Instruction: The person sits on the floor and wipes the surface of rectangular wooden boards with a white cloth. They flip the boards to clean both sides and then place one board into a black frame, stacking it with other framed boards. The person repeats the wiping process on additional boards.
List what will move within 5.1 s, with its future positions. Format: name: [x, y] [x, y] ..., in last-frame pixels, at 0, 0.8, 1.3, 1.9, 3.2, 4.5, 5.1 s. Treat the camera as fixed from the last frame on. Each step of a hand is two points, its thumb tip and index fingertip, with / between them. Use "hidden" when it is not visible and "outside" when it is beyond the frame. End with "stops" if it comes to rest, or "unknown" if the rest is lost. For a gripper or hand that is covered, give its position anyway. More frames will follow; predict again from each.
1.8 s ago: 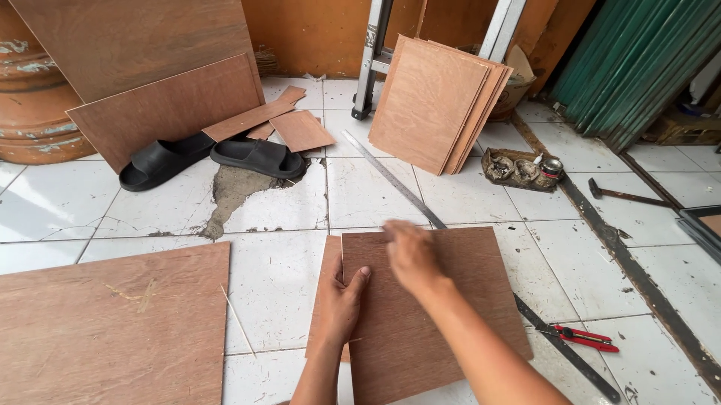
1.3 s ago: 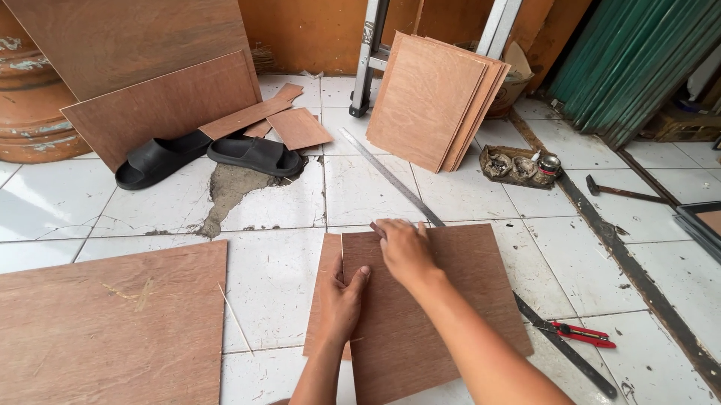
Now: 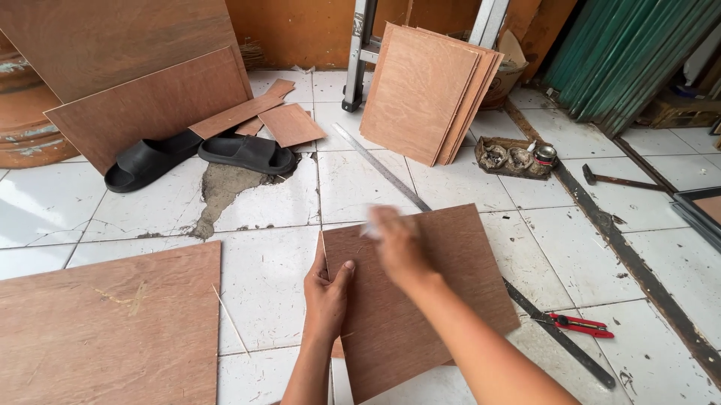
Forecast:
small white wiping cloth: [372, 228] [468, 216] [369, 232] [332, 248] [384, 229] [419, 212] [350, 247]
left hand: [349, 267]/[324, 234] [354, 265]/[342, 240] [352, 267]/[336, 241] [344, 272]/[348, 258] [354, 268]/[344, 246] [357, 266]/[354, 248] [352, 278]/[349, 253]
right hand: [383, 229]/[367, 206] [468, 224]/[467, 207] [385, 248]/[360, 223] [323, 253]/[309, 239] [394, 234]/[371, 219] [414, 216]/[403, 207] [362, 248]/[335, 231]

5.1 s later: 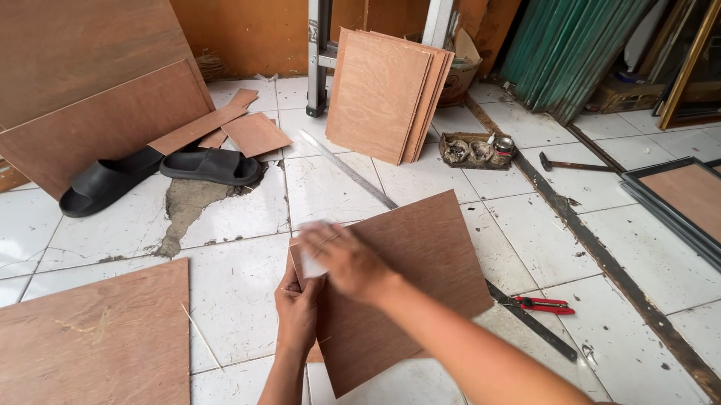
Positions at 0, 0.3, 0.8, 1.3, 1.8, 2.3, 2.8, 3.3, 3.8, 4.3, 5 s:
rectangular plywood board: [392, 287] [394, 287] [404, 284] [403, 318] [380, 313] [388, 319] [447, 326] [458, 345] [458, 344] [475, 340] [496, 344]
small white wiping cloth: [312, 250] [510, 188] [504, 261] [487, 319] [422, 348] [440, 316] [478, 238] [421, 252] [455, 237] [399, 263] [502, 246]
left hand: [317, 280]/[315, 255] [321, 283]/[318, 268] outside/[480, 392] [354, 356]/[354, 366] [337, 347]/[336, 359] [350, 351]/[348, 359] [382, 327]/[382, 320] [385, 297]/[391, 319] [391, 289]/[394, 299] [398, 293]/[399, 301] [422, 283]/[417, 302]
right hand: [324, 249]/[296, 235] [511, 196]/[512, 174] [477, 266]/[474, 273] [478, 323]/[470, 333] [422, 361]/[408, 339] [451, 325]/[441, 304] [468, 245]/[475, 207] [412, 279]/[387, 258] [445, 254]/[430, 218] [404, 284]/[371, 253] [503, 258]/[490, 221]

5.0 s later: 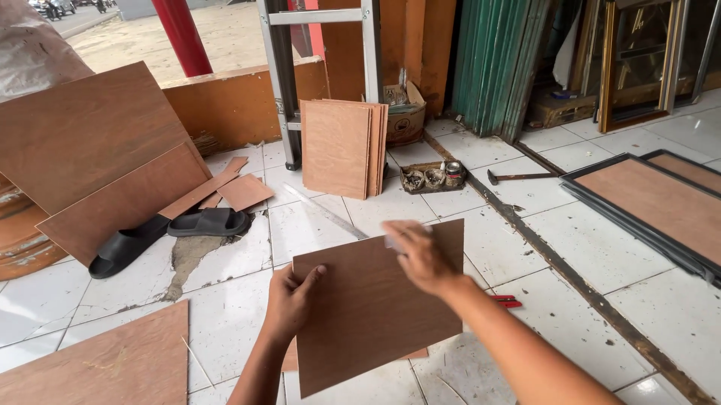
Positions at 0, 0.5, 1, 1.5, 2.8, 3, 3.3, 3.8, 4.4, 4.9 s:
rectangular plywood board: [380, 304] [393, 305] [397, 301] [402, 306] [389, 320] [395, 320] [388, 318] [345, 324] [343, 329] [334, 321]
small white wiping cloth: [397, 240] [444, 232] [386, 244] [363, 255] [369, 244] [329, 256] [367, 247] [381, 277] [318, 295] [365, 286]
left hand: [322, 268]/[321, 282] [337, 268]/[338, 272] [341, 269]/[344, 273] [345, 274]/[348, 281] [340, 274]/[335, 278] [340, 271]/[337, 279] [337, 271]/[332, 281] [278, 276]/[281, 281] [264, 297]/[271, 288] [265, 300]/[264, 275]
right hand: [403, 249]/[382, 222] [428, 242]/[413, 224] [386, 258]/[360, 234] [363, 269]/[332, 250] [368, 252]/[353, 235] [341, 254]/[315, 250] [362, 262]/[345, 240] [372, 282]/[376, 274] [290, 309]/[283, 290] [340, 288]/[357, 281]

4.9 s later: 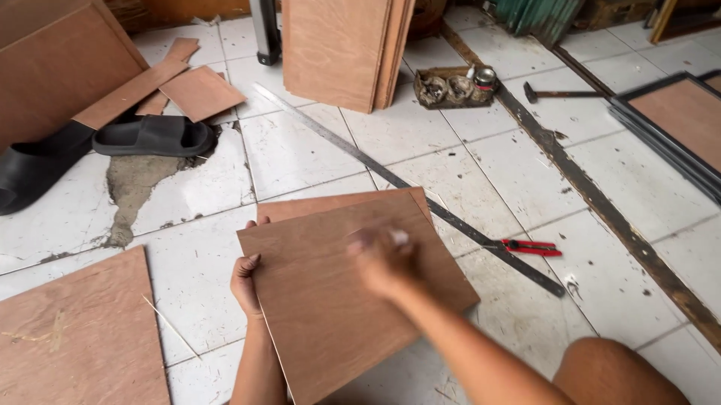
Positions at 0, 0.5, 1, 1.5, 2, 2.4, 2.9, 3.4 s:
rectangular plywood board: [351, 287] [334, 289] [331, 289] [355, 274] [333, 275] [333, 276] [332, 274] [328, 271]
small white wiping cloth: [389, 240] [455, 271] [445, 286] [471, 258] [428, 251] [441, 248] [400, 260] [398, 214]
left hand: [256, 264]/[248, 224] [233, 275]/[232, 269] [244, 275]/[242, 284] [268, 257]/[261, 255] [369, 301]/[351, 262] [367, 302]/[349, 262] [368, 304]/[341, 260] [374, 301]/[339, 259]
right hand: [357, 243]/[374, 231] [432, 257]/[436, 240] [407, 272]/[406, 260] [453, 257]/[454, 242] [417, 256]/[417, 235] [425, 252]/[427, 236] [383, 287]/[370, 265] [393, 218]/[397, 202]

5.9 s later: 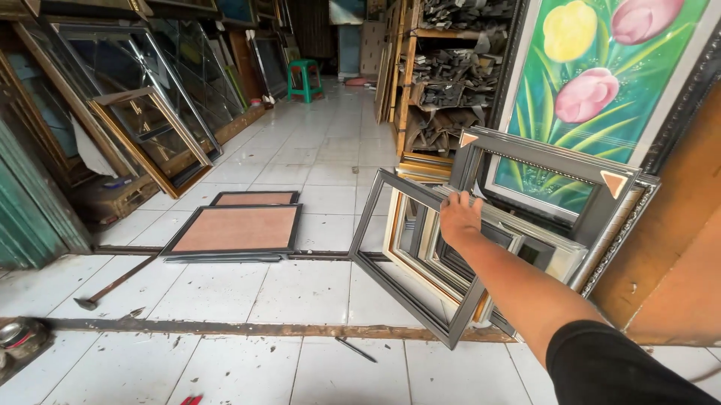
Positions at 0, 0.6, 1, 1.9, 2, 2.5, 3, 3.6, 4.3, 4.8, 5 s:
black picture frame: [417, 256] [405, 256] [173, 292] outside outside outside outside outside outside outside outside
right hand: [453, 222]/[448, 207] [415, 210]/[424, 201] [227, 253]/[240, 261] outside outside outside outside outside outside outside outside

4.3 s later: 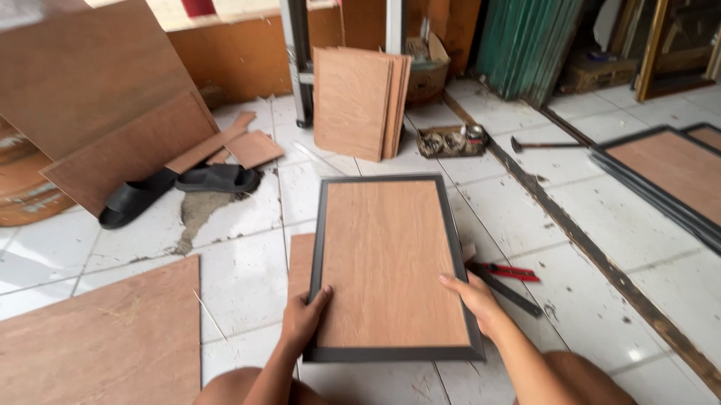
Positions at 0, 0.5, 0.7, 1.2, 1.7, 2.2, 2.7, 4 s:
rectangular plywood board: [389, 261] [386, 254] [388, 249] [391, 241] [394, 240] [376, 239] [364, 220] [380, 182]
black picture frame: [390, 263] [387, 254] [389, 249] [392, 241] [396, 240] [377, 242] [366, 223] [380, 183]
left hand: [328, 288]/[324, 308] [317, 207]/[313, 217] [318, 192]/[320, 201] [310, 163]/[317, 175] [321, 177]/[323, 188] [315, 259]/[312, 272] [301, 241]/[302, 259] [250, 203]/[275, 207]
right hand: [445, 280]/[444, 276] [446, 270]/[446, 271] [448, 270]/[447, 271] [452, 272]/[451, 273] [457, 265]/[452, 268] [439, 291]/[442, 283] [459, 272]/[456, 270] [443, 289]/[442, 295]

